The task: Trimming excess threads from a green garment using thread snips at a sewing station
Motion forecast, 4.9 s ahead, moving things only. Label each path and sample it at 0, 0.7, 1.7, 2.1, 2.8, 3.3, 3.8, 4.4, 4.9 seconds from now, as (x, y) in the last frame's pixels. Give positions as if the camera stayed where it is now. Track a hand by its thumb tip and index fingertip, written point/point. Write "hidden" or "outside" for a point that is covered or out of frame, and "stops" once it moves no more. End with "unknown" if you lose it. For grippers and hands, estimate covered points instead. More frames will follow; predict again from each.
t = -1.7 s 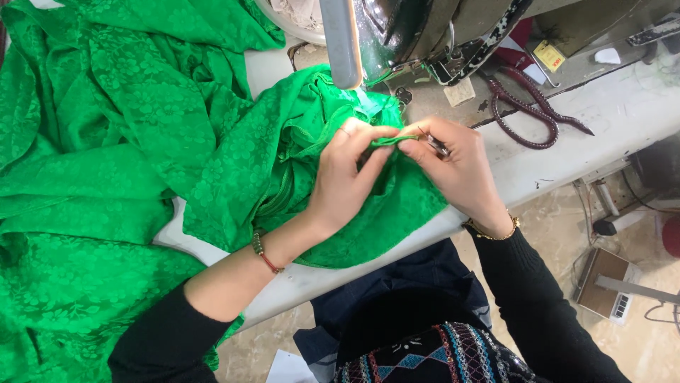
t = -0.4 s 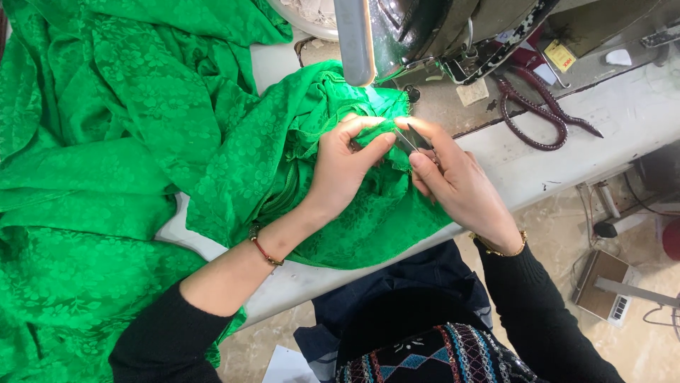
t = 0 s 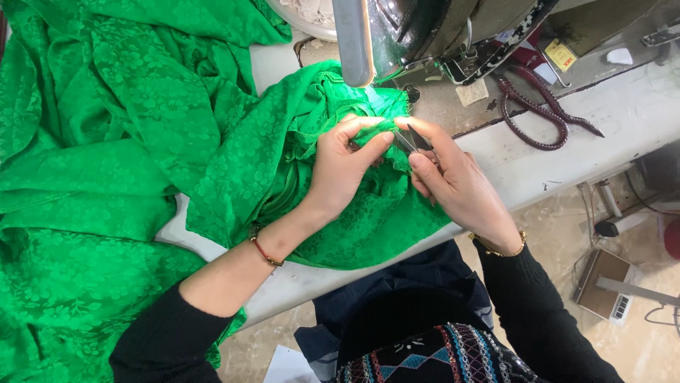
metal thread snips: (419, 147) (417, 145) (427, 139) (451, 138) (450, 135) (453, 138) (431, 141) stops
left hand: (389, 135)/(391, 125) (389, 135)/(390, 127) (406, 156)/(404, 147) (389, 138)/(400, 136) (395, 141)/(404, 135) (391, 136)/(400, 131) (392, 138)/(400, 130) (391, 137)/(401, 133) (389, 137)/(400, 139)
right hand: (415, 156)/(399, 125) (414, 154)/(397, 126) (423, 141)/(405, 135) (438, 136)/(427, 123) (425, 136)/(428, 147) (470, 142)/(437, 123) (421, 152)/(427, 126) (421, 148)/(428, 130) (421, 148)/(432, 139)

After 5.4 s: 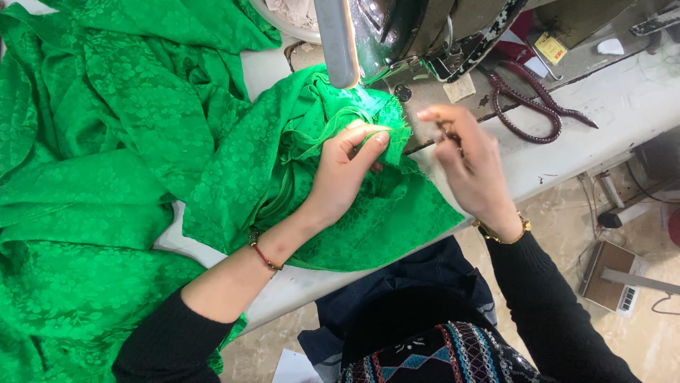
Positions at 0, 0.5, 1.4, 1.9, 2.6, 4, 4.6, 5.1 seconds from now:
metal thread snips: (452, 137) (450, 169) (440, 157) (436, 134) (406, 161) (431, 154) (425, 147) (442, 151)
left hand: (385, 137)/(394, 134) (407, 179)/(403, 168) (385, 145)/(383, 142) (383, 150)/(383, 143) (385, 144)/(385, 139) (387, 147)/(387, 138) (378, 158)/(377, 148) (379, 155)/(378, 144)
right hand: (436, 127)/(420, 116) (413, 136)/(418, 138) (414, 147)/(417, 130) (400, 123)/(397, 132) (411, 165)/(398, 131) (425, 155)/(415, 125) (403, 142)/(409, 145) (423, 146)/(416, 133)

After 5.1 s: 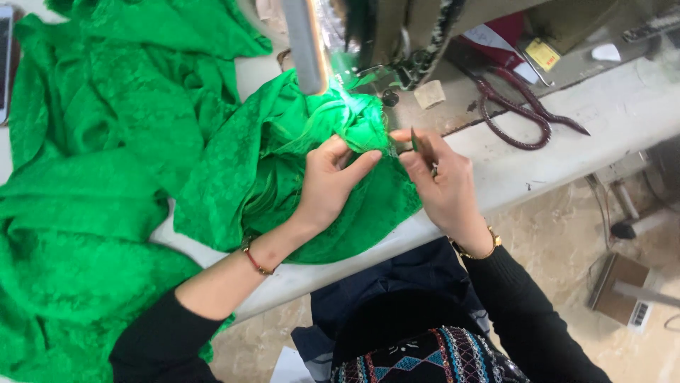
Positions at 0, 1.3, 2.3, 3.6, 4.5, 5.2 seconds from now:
green patterned garment: (198, 153) (178, 179) (166, 201) (203, 167) stops
metal thread snips: (422, 155) (412, 168) (423, 153) (421, 148) (409, 166) (422, 172)
left hand: (367, 158)/(366, 148) outside (393, 152)/(394, 153) (379, 148)/(379, 153) (374, 152)/(381, 154) (379, 152)/(382, 159)
right hand: (403, 151)/(398, 137) (392, 163)/(394, 160) (397, 148)/(399, 149) (390, 147)/(391, 148) (380, 157)/(375, 142) (412, 162)/(405, 132)

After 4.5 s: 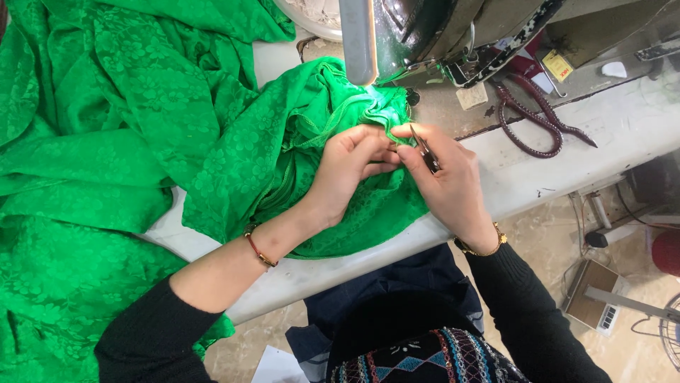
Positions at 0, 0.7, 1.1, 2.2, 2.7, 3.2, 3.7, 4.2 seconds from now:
metal thread snips: (426, 154) (438, 161) (425, 172) (422, 173) (422, 172) (432, 165) (443, 150) (449, 140)
right hand: (398, 144)/(393, 129) (431, 151)/(424, 120) (417, 163)/(403, 130) (413, 165)/(400, 128) (412, 161)/(399, 130) (427, 147)/(407, 129) (408, 148)/(418, 140) (431, 139)/(430, 154)

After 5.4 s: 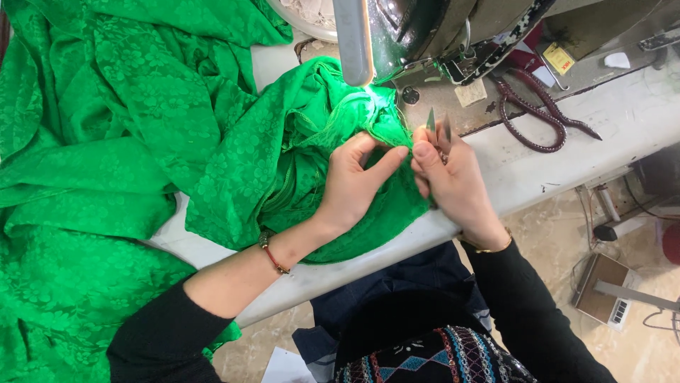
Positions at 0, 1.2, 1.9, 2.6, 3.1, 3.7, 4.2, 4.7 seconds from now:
green patterned garment: (207, 149) (206, 150) (187, 200) (174, 235) (212, 268) (191, 282) (180, 268) (180, 298)
metal thread snips: (440, 138) (450, 130) (433, 251) (400, 155) (565, 171) (524, 160) (509, 231) (433, 208)
left hand: (396, 153)/(396, 152) (389, 140)/(393, 158) (435, 354)/(407, 357) (292, 234)/(242, 194) (57, 192)/(58, 224) (173, 206)/(140, 194) (258, 182)/(245, 158) (181, 205)/(188, 205)
right hand: (418, 139)/(418, 167) (420, 129)/(416, 130) (435, 284)/(384, 217) (385, 170)/(383, 149) (552, 148)/(537, 147) (483, 141)/(491, 147) (477, 239)/(469, 239) (409, 219)/(385, 193)

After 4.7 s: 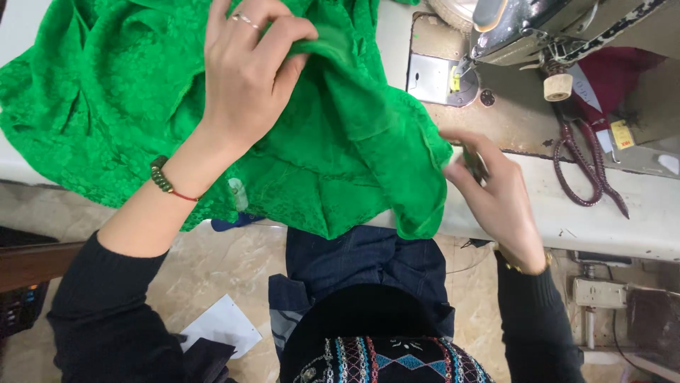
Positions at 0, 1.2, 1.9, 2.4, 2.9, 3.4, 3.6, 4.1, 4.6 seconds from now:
green patterned garment: (244, 117) (276, 112) (244, 111) (238, 111) (259, 90) (285, 64) stops
metal thread snips: (475, 165) hidden (503, 159) (432, 114) (506, 129) (483, 123) (470, 124) (488, 108) (491, 109)
left hand: (294, 39)/(304, 35) (255, 36)/outside (309, 67)/(311, 52) (329, 156)/(315, 128) (399, 82)/(416, 76) (424, 90)/(440, 86) (444, 90)/(455, 91) (430, 96)/(441, 106) (446, 92)/(453, 86)
right hand: (449, 166)/(440, 136) (639, 104)/(593, 66) (490, 151)/(482, 130) (397, 111)/(398, 102) (479, 127)/(479, 111) (456, 117)/(451, 104) (448, 120)/(444, 101) (472, 103)/(466, 81) (463, 103)/(462, 103)

